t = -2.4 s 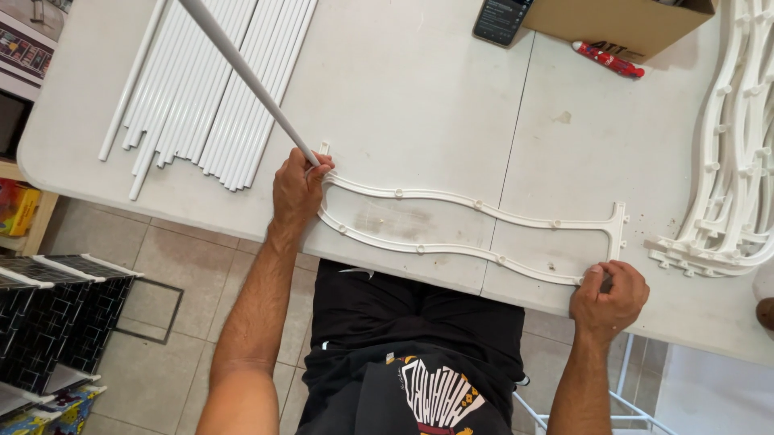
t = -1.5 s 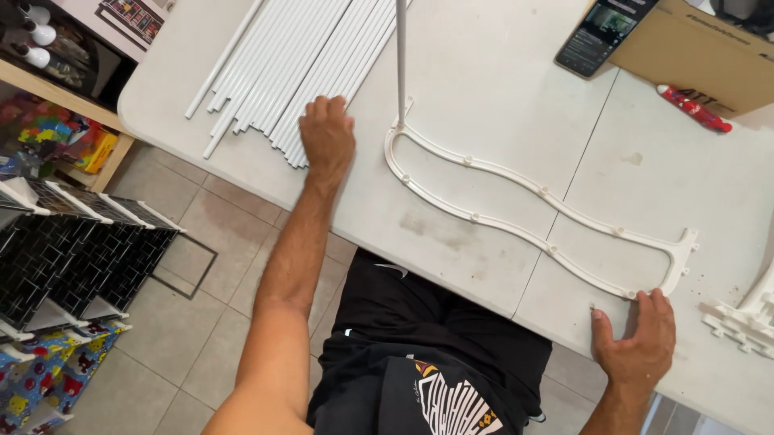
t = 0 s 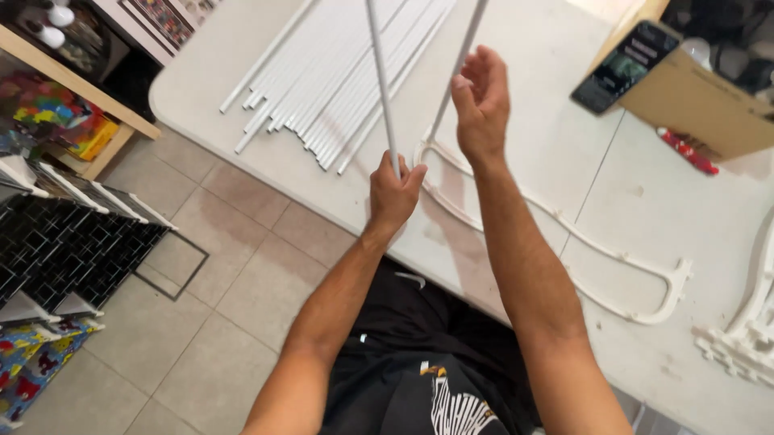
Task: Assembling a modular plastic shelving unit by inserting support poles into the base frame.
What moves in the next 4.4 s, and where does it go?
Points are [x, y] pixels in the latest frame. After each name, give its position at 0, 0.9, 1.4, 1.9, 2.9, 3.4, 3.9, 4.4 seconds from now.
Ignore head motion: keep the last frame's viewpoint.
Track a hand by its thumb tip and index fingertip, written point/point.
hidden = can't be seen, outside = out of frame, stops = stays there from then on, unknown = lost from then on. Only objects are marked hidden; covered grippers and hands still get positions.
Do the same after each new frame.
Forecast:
wavy white plastic base frame: [554, 242] [554, 242] [554, 242] [552, 235] [547, 225] stops
white support pole: [383, 85] [366, 52] [658, 179] [625, 94] [631, 45] [628, 63] [617, 56] [617, 56]
white support pole: hidden hidden [393, 87] [393, 87] [393, 87] [393, 87] [393, 87] [375, 88]
left hand: [421, 166]/[401, 174] [411, 160]/[396, 160] [445, 225]/[438, 207] [486, 181]/[490, 170] [487, 178]/[478, 175] [486, 174]/[479, 173] [361, 159]/[355, 149] [332, 169]/[336, 178]
right hand: [462, 75]/[473, 54] [438, 93]/[453, 81] [586, 183]/[556, 185] [550, 128]/[526, 157] [511, 120]/[504, 155] [518, 118]/[503, 156] [550, 224]/[572, 211] [532, 271]/[533, 269]

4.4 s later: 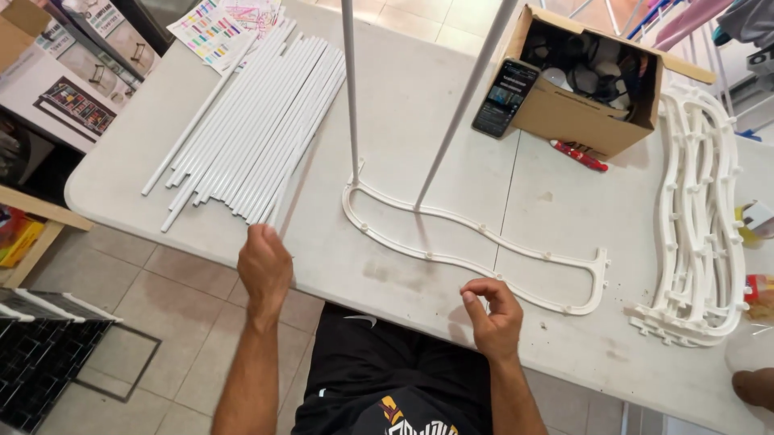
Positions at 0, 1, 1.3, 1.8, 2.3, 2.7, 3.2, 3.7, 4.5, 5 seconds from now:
white support pole: [296, 151] [468, 166] [475, 118] [376, 86] [408, 98] [371, 139] stops
white support pole: hidden hidden hidden hidden hidden [301, 148] [305, 137] [388, 227] [643, 200] [622, 166]
left hand: [266, 231]/[273, 239] [371, 233]/[367, 226] [369, 227]/[364, 229] [366, 226]/[363, 227] [367, 226]/[362, 228] [312, 215]/[310, 202] [279, 207]/[277, 216] [386, 353]/[389, 354] [481, 227]/[485, 218] [480, 228]/[486, 221]
right hand: [466, 292]/[467, 290] [388, 198]/[381, 212] [371, 190]/[370, 212] [348, 179]/[356, 202] [365, 176]/[367, 204] [379, 235]/[395, 204] [462, 329]/[462, 327] [439, 349]/[440, 301] [564, 201]/[535, 222] [532, 189]/[516, 216]

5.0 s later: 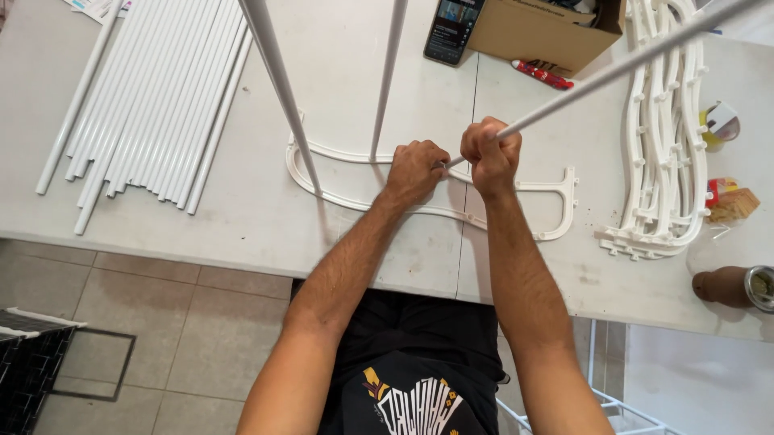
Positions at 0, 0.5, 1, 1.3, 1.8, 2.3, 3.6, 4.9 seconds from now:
white support pole: [593, 82] [534, 73] [561, 52] [552, 55] [528, 96] stops
white support pole: hidden hidden hidden hidden [224, 85] [85, 144] [483, 125] [454, 121]
left hand: [445, 172]/[451, 163] [443, 171]/[449, 161] [443, 172]/[447, 164] [438, 176]/[445, 163] [209, 192]/[198, 192] [190, 229]/[201, 234] [397, 215]/[396, 210] [366, 211]/[364, 207]
right hand: [495, 123]/[480, 155] [475, 106]/[470, 131] [462, 106]/[477, 135] [450, 120]/[478, 127] [483, 263]/[495, 245] [467, 258]/[472, 249] [409, 185]/[409, 181] [409, 189]/[413, 168]

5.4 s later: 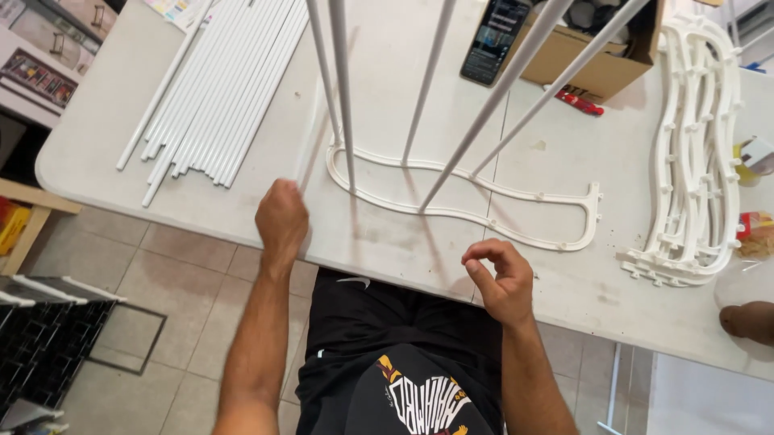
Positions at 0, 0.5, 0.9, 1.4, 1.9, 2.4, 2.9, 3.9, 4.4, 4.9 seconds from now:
wavy white plastic base frame: [462, 196] [462, 196] [458, 192] [448, 182] [450, 173] [451, 169] [453, 163] [462, 177] stops
white support pole: [312, 127] [703, 262] [739, 254] [687, 177] [638, 103] [645, 110] [629, 146] [572, 144] stops
white support pole: hidden hidden hidden hidden hidden hidden hidden hidden [290, 84] [255, 111]
white support pole: hidden hidden hidden hidden hidden hidden hidden hidden [285, 85] [250, 111]
left hand: [291, 187]/[293, 197] [440, 313]/[432, 311] [490, 228]/[494, 211] [483, 215]/[482, 209] [492, 211]/[485, 206] [493, 209]/[483, 203] [498, 210]/[484, 202] [257, 165]/[234, 161] [267, 167]/[252, 170] [277, 194]/[283, 202]
right hand: [467, 259]/[472, 250] [489, 321]/[489, 265] [656, 241]/[616, 235] [569, 196]/[541, 203] [538, 165]/[525, 189] [544, 164]/[520, 180] [487, 168]/[520, 189] [491, 279]/[498, 277] [486, 280]/[493, 279] [482, 283]/[489, 282]

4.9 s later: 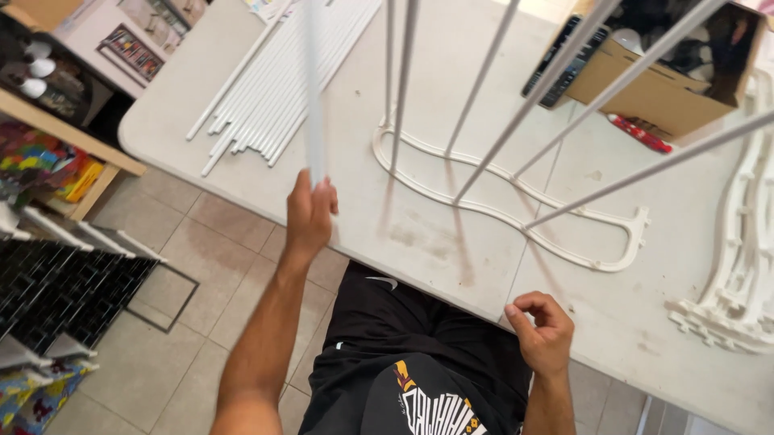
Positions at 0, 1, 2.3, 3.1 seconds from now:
white support pole: [317, 103] outside [704, 155] [680, 165]
white support pole: [312, 103] [701, 237] [619, 155] outside
left hand: [323, 184]/[326, 192] [514, 299]/[506, 306] [572, 238]/[575, 243] [579, 293]/[588, 272]
right hand: [509, 306]/[516, 306] outside/[764, 357] [658, 166]/[632, 196] [706, 293]/[668, 294]

